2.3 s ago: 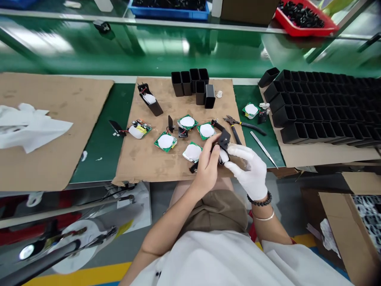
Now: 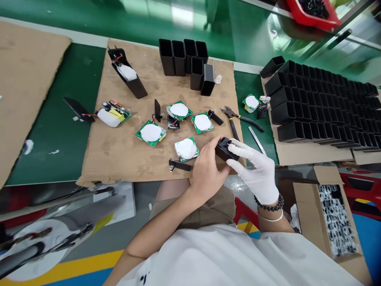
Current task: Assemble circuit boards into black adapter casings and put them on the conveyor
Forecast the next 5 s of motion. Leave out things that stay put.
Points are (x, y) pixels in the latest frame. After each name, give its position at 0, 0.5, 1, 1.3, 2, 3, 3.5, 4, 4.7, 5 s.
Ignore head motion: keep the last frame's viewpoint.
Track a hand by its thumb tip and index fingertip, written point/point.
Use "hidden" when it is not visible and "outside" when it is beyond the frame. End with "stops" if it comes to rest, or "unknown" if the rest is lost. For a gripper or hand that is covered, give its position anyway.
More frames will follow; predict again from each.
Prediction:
black adapter with plug cap: (226, 150) (223, 149) (228, 147) (231, 145) (234, 150) (224, 162) (224, 163) (262, 152) (225, 149) (250, 143)
left hand: (227, 163)/(223, 137) (229, 160)/(224, 137) (220, 167)/(209, 136) (220, 165)/(219, 141) (222, 171)/(215, 143) (225, 171)/(221, 148) (225, 171)/(217, 149) (214, 170)/(210, 153) (220, 172)/(225, 163) (213, 175)/(217, 167)
right hand: (227, 160)/(226, 146) (226, 159)/(220, 151) unknown

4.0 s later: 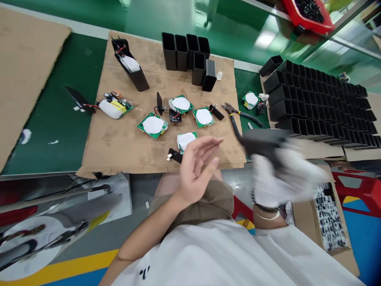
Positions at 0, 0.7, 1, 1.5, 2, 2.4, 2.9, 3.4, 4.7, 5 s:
black adapter with plug cap: (262, 145) (226, 142) (250, 136) (227, 132) (241, 137) (246, 143) (235, 143) (246, 78) (238, 83) (238, 83)
green circuit board with white pad: (251, 99) (251, 99) (251, 99) (251, 99) (251, 99) (251, 99) (251, 99) hidden (226, 129) (222, 125)
left hand: (216, 161)/(214, 143) (221, 164)/(226, 155) (215, 167)/(219, 158) (215, 167)/(218, 159) (214, 166)/(218, 158) (213, 165)/(216, 157) (213, 166)/(218, 158) (214, 155)/(215, 151) (180, 113)/(185, 105) (194, 85)/(201, 69)
right hand: (244, 151)/(245, 143) (227, 146)/(224, 135) (238, 141)/(239, 132) (228, 135)/(234, 129) (247, 139)/(235, 138) (261, 145)/(250, 131) (232, 150)/(235, 137) (243, 89)/(246, 69) (229, 115)/(228, 112) (221, 127)/(221, 126)

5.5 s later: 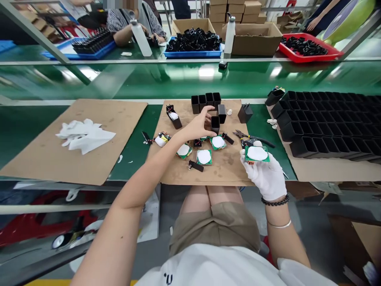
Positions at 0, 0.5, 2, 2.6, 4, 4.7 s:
black adapter casing: (215, 124) (214, 119) (227, 156) (225, 155) (237, 153) (237, 157)
green circuit board with white pad: (257, 153) (253, 151) (242, 166) (237, 164) (239, 156) (240, 161)
green circuit board with white pad: hidden (277, 91) (277, 91) (277, 91) (277, 91) (200, 78)
left hand: (215, 136)/(215, 112) (214, 128)/(207, 116) (232, 167)/(220, 163) (226, 165)/(217, 162) (198, 89)/(197, 83) (202, 87)/(196, 76)
right hand: (266, 151)/(253, 143) (261, 153)/(254, 150) (229, 176)/(233, 166) (225, 174)/(231, 165) (232, 161)/(233, 159) (234, 170)/(232, 166)

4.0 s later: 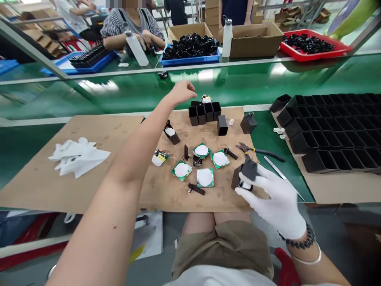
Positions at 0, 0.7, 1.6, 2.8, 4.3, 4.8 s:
black adapter casing: (243, 177) (247, 181) hidden (237, 201) (253, 201) (268, 196)
green circuit board with white pad: (206, 99) (192, 87) (232, 168) hidden (228, 176) (228, 176)
left hand: (196, 99)/(195, 92) (200, 96)/(193, 84) (235, 191)/(240, 166) (239, 183)/(244, 179) (220, 185)/(233, 174) (180, 183)/(181, 172)
right hand: (237, 185)/(238, 183) (240, 193)/(237, 188) (246, 185)/(244, 163) (245, 183)/(242, 174) (252, 187)/(254, 184) (278, 174)/(271, 167)

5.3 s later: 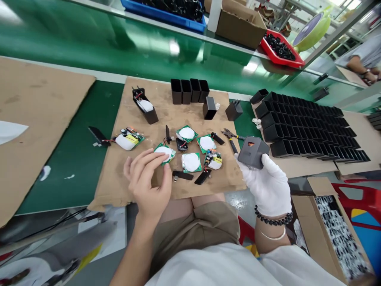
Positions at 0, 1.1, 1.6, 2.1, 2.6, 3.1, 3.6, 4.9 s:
black adapter casing: (253, 152) (213, 69) (205, 77) stops
black adapter casing: (209, 108) (209, 108) (209, 110) (202, 160) (190, 170) (191, 174) (192, 172) (207, 198)
green circuit board with white pad: (214, 160) (214, 160) (214, 160) (217, 165) (220, 155) (222, 155) (226, 155) (226, 183)
right hand: (258, 150)/(249, 145) (217, 67)/(221, 66) (207, 112)/(206, 104) (226, 184)/(212, 166) (218, 165)/(217, 151) (238, 165)/(218, 167) (228, 160)/(219, 156) (235, 229)/(257, 237)

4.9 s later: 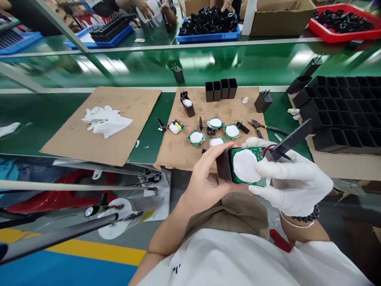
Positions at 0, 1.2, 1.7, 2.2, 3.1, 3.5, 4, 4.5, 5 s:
black adapter casing: (225, 165) (223, 164) (221, 164) (219, 162) (222, 162) (226, 160) (228, 156) (227, 157) (224, 161)
green circuit board with white pad: (248, 166) (244, 166) (242, 167) (239, 168) (237, 170) (231, 168) (226, 163) (232, 163) (233, 163)
left hand: (238, 179)/(236, 144) (232, 176)/(235, 143) (236, 175)/(236, 145) (234, 173)/(235, 145) (236, 179)/(233, 147) (237, 181)/(230, 144) (237, 177)/(229, 145) (241, 182)/(231, 143) (238, 187)/(229, 146)
right hand: (244, 183)/(252, 170) (239, 187)/(243, 183) unknown

